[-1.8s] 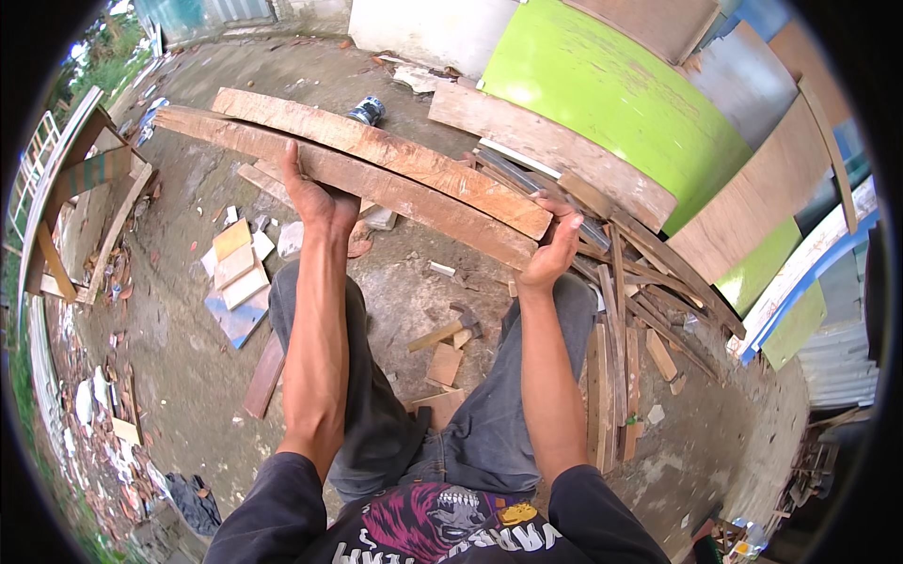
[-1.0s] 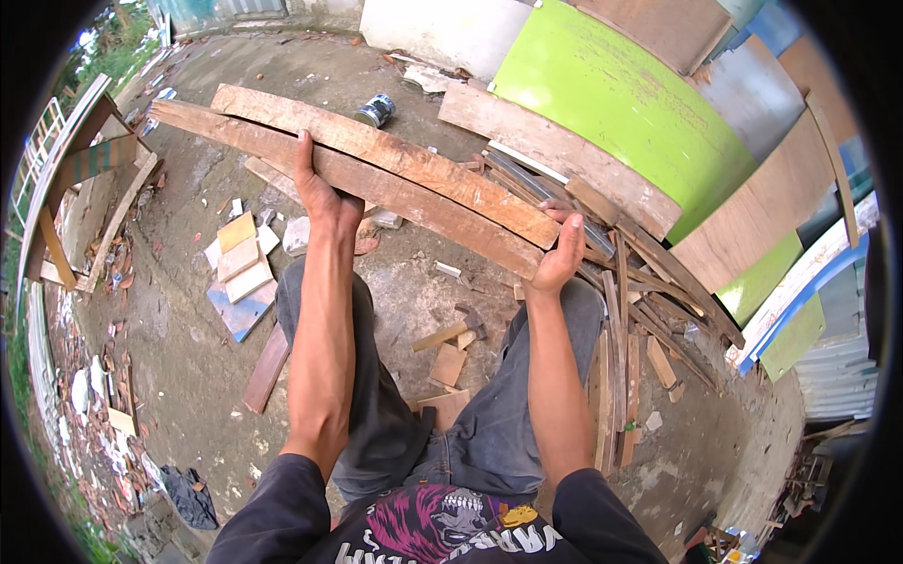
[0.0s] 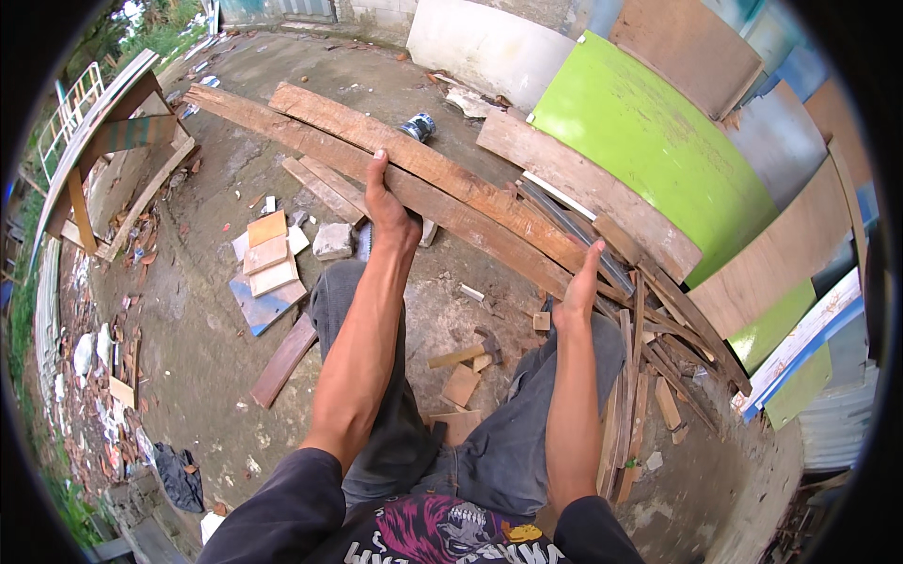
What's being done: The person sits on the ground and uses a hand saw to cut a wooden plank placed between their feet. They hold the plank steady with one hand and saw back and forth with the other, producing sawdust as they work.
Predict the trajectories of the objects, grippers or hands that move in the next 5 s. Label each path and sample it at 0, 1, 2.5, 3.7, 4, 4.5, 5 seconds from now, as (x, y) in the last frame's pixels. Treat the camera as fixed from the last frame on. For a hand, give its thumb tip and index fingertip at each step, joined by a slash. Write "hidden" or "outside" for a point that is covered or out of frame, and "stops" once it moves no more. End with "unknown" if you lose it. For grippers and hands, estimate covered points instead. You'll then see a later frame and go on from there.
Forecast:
long wooden plank: (392, 180) (384, 174) (348, 157) (563, 283) (507, 348) (478, 382) (476, 252)
short wooden plank: (435, 166) (427, 160) (433, 169) (490, 234) (464, 262) (437, 283) (447, 243)
left hand: (380, 152)/(398, 144) (344, 157)/(385, 140) (321, 178)/(389, 132) (490, 280)/(465, 212) (447, 284)/(441, 225) (427, 300)/(421, 246) (451, 308)/(435, 250)
right hand: (603, 243)/(565, 237) (575, 250)/(550, 250) (581, 276)/(556, 269) (512, 310)/(538, 218) (510, 314)/(519, 265) (457, 353)/(486, 292) (440, 291)/(469, 243)

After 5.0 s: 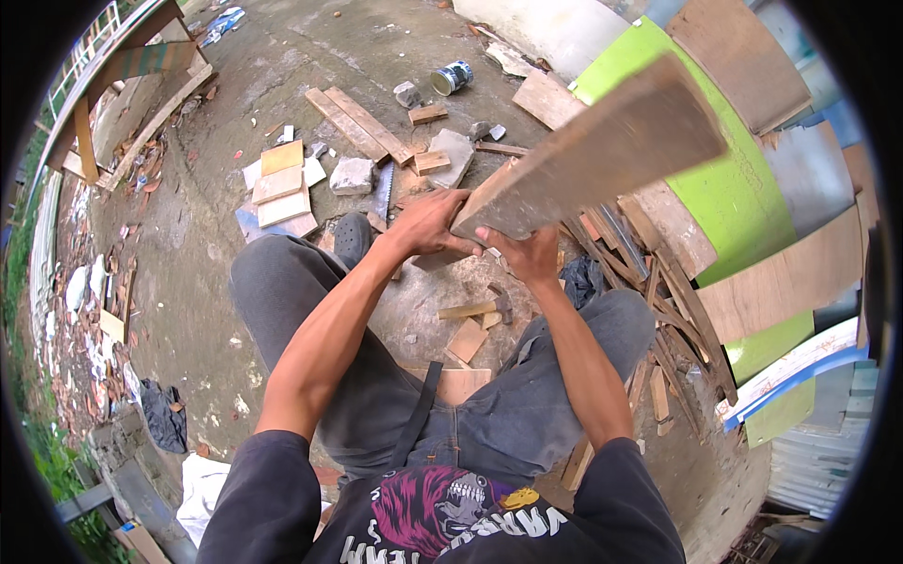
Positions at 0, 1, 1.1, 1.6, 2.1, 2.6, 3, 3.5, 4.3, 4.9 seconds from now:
long wooden plank: (515, 204) (422, 174) (413, 171) (395, 175) (404, 175) (412, 174) (400, 173) (401, 181) (399, 183) (394, 186)
short wooden plank: (487, 190) (457, 190) (449, 186) (432, 198) (447, 199) (451, 199) (440, 197) (440, 202) (438, 205) (432, 205)
left hand: (479, 258)/(469, 196) (467, 201)/(411, 168) (459, 198)/(408, 164) (440, 220)/(423, 184) (451, 231)/(444, 186) (449, 231)/(448, 188) (444, 226)/(439, 181) (443, 236)/(437, 187) (438, 237)/(430, 194) (441, 227)/(410, 187)
right hand: (476, 239)/(511, 194) (426, 209)/(466, 183) (416, 218)/(461, 175) (424, 224)/(436, 169) (431, 228)/(450, 167) (432, 226)/(460, 176) (418, 222)/(448, 171) (416, 230)/(445, 177) stops

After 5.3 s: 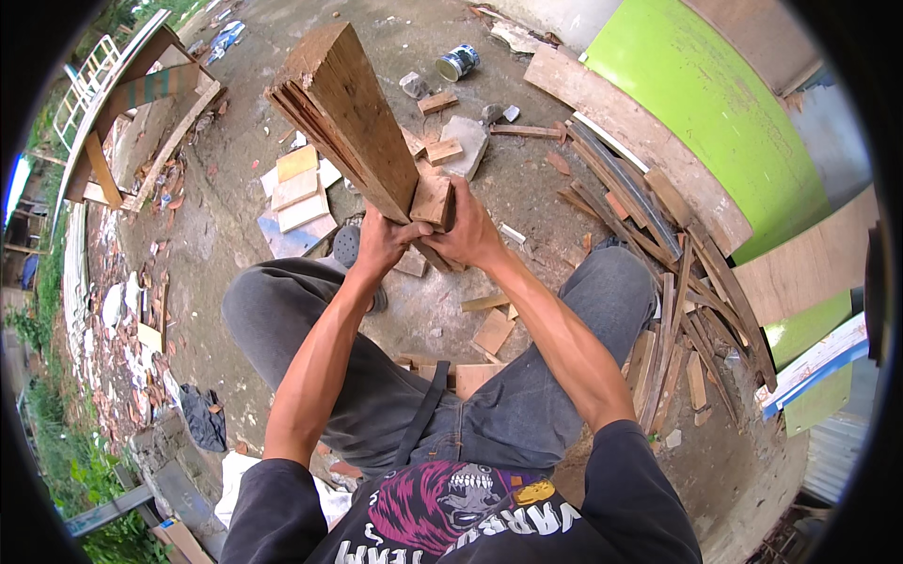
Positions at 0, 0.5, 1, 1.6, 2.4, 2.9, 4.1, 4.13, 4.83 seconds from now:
long wooden plank: (391, 186) (390, 188) (387, 174) (391, 160) (425, 160) (428, 165) (362, 198) (360, 199) (392, 176)
short wooden plank: (432, 203) (430, 204) (429, 198) (437, 192) (455, 193) (458, 195) (426, 230) (424, 230) (435, 211)
left hand: (437, 228)/(411, 190) (434, 227)/(412, 187) (465, 216)/(390, 184) (465, 200)/(393, 164) (474, 202)/(419, 162) (474, 206)/(416, 168) (429, 234)/(372, 201) (429, 235)/(372, 200) (450, 217)/(393, 180)
right hand: (412, 234)/(443, 178) (408, 231)/(443, 179) (410, 225)/(438, 173) (435, 248)/(460, 203) (437, 241)/(465, 206) (436, 244)/(463, 207) (532, 254)/(534, 247) (533, 254)/(534, 247) (502, 164)/(504, 163)

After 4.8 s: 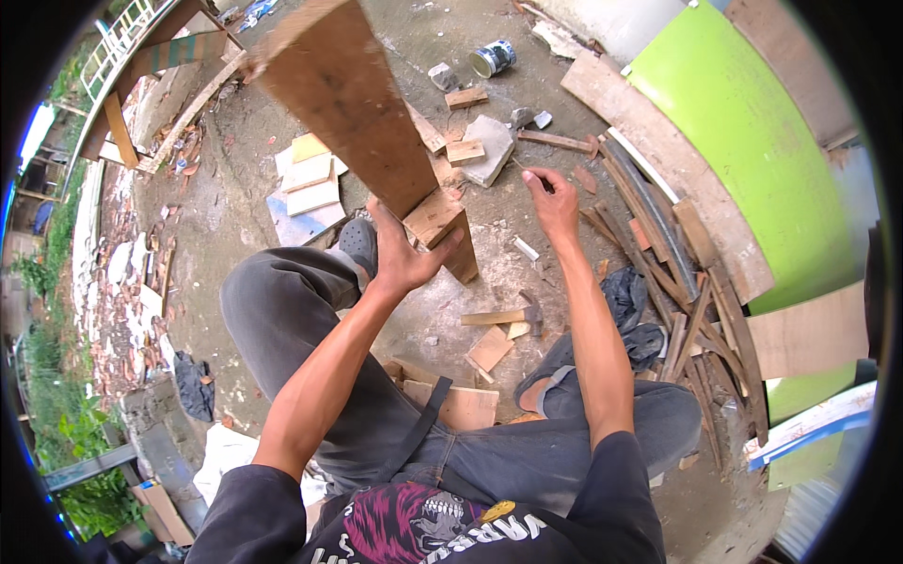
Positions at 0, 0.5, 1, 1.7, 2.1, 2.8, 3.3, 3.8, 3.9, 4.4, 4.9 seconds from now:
long wooden plank: (399, 180) (429, 182) (433, 183) (442, 185) (423, 180) (423, 174) (420, 177) (423, 174) (423, 172) (431, 172) (435, 164)
short wooden plank: (442, 226) (446, 225) (441, 240) (446, 243) (445, 228) (450, 224) (448, 225) (451, 223) (451, 219) (455, 220) (459, 210)
small metal nail: (518, 165) (432, 233) (417, 239) (423, 239) (545, 162) (470, 205) (468, 205) (470, 205) (471, 202) (477, 200) (480, 192)
left hand: (458, 234)/(399, 185) (470, 238)/(411, 189) (465, 245)/(410, 191) (468, 243)/(416, 188) (463, 240)/(409, 191) (470, 232)/(417, 188) (471, 231)/(415, 186) (473, 228)/(415, 182) (471, 225)/(415, 181) (481, 225)/(418, 180) (479, 217)/(425, 171)
right hand: (525, 179)/(528, 177) (451, 239)/(454, 230) (440, 249)/(434, 241) (443, 242)/(442, 236) (557, 174)/(564, 179) (482, 210)/(488, 215) (479, 212)/(486, 219) (484, 212)/(489, 221) (483, 209)/(489, 218) (485, 208)/(492, 223) (491, 203)/(494, 214)

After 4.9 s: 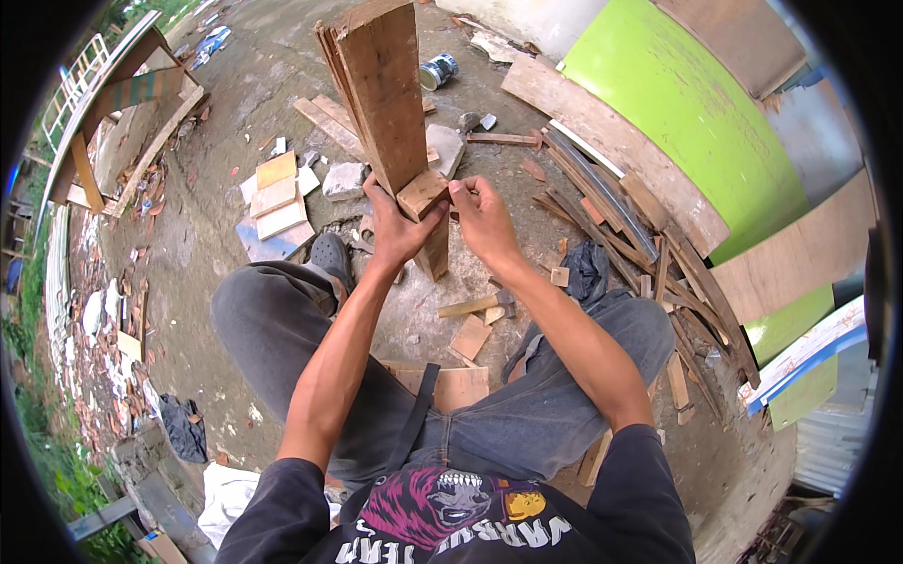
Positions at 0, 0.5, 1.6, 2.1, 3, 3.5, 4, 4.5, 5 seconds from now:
long wooden plank: (399, 161) (391, 176) (407, 169) (408, 170) (406, 171) (393, 176) (392, 174) (375, 179) (377, 173)
short wooden plank: (425, 197) (416, 211) (423, 211) (423, 211) (421, 215) (419, 211) (412, 217) (408, 217) (404, 219)
small metal nail: (442, 179) (431, 177) (408, 201) (405, 202) (405, 204) (441, 182) (396, 207) (509, 139) (392, 212)
left hand: (443, 201)/(391, 168) (438, 216)/(381, 181) (441, 206)/(392, 177) (443, 210)/(394, 177) (446, 216)/(396, 177) (439, 214)/(383, 181) (438, 214)/(386, 181) (428, 218)/(370, 186) (429, 219)/(377, 184)
right hand: (453, 186)/(456, 197) (441, 172)/(448, 174) (428, 213)/(421, 200) (434, 213)/(420, 203) (441, 212)/(421, 203) (469, 189)/(456, 183) (428, 215)/(408, 210) (524, 154)/(512, 143) (426, 223)/(406, 217)

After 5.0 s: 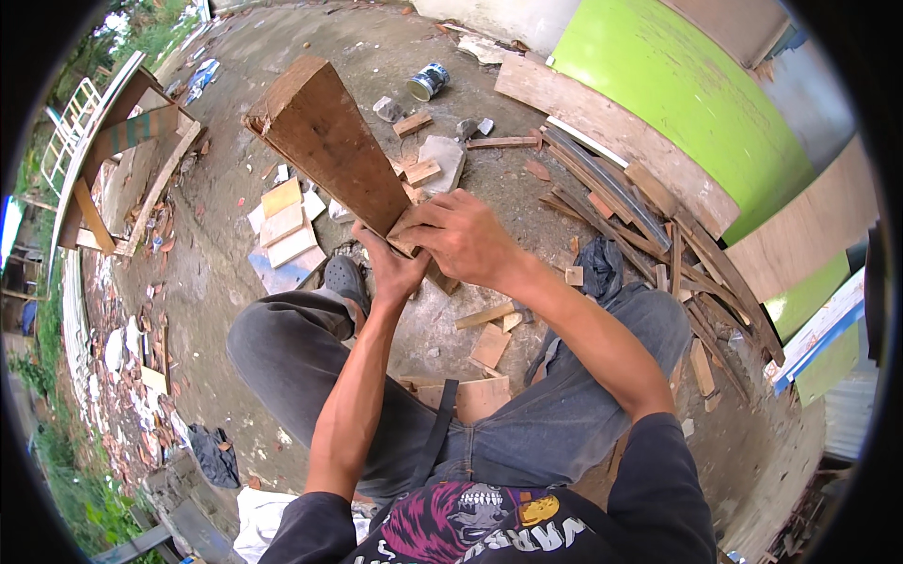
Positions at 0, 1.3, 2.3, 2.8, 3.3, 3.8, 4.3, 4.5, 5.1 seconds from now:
long wooden plank: (375, 197) (369, 193) (381, 195) (398, 203) (393, 190) (389, 183) stops
short wooden plank: (408, 240) (407, 229) (417, 227) (431, 233) (421, 222) (417, 212) (416, 213) (414, 216) (407, 224)
small metal nail: (392, 237) (426, 182) (422, 196) (440, 200) (423, 196) (417, 201) (415, 203) (414, 205) (389, 216)
left hand: (433, 237)/(377, 208) (426, 227)/(363, 206) (440, 229)/(381, 200) (452, 238)/(393, 208) (440, 222)/(387, 197) (438, 218)/(381, 188) (437, 218)/(376, 190) (438, 219)/(376, 193) (430, 213)/(375, 191)
right hand: (428, 244)/(407, 241) (444, 185)/(440, 180) (433, 198)/(426, 196) (455, 201)/(449, 197) (443, 205)/(437, 195) (439, 210)/(433, 203) (439, 213)/(431, 207) (439, 216)/(431, 209) (418, 222)/(405, 217)

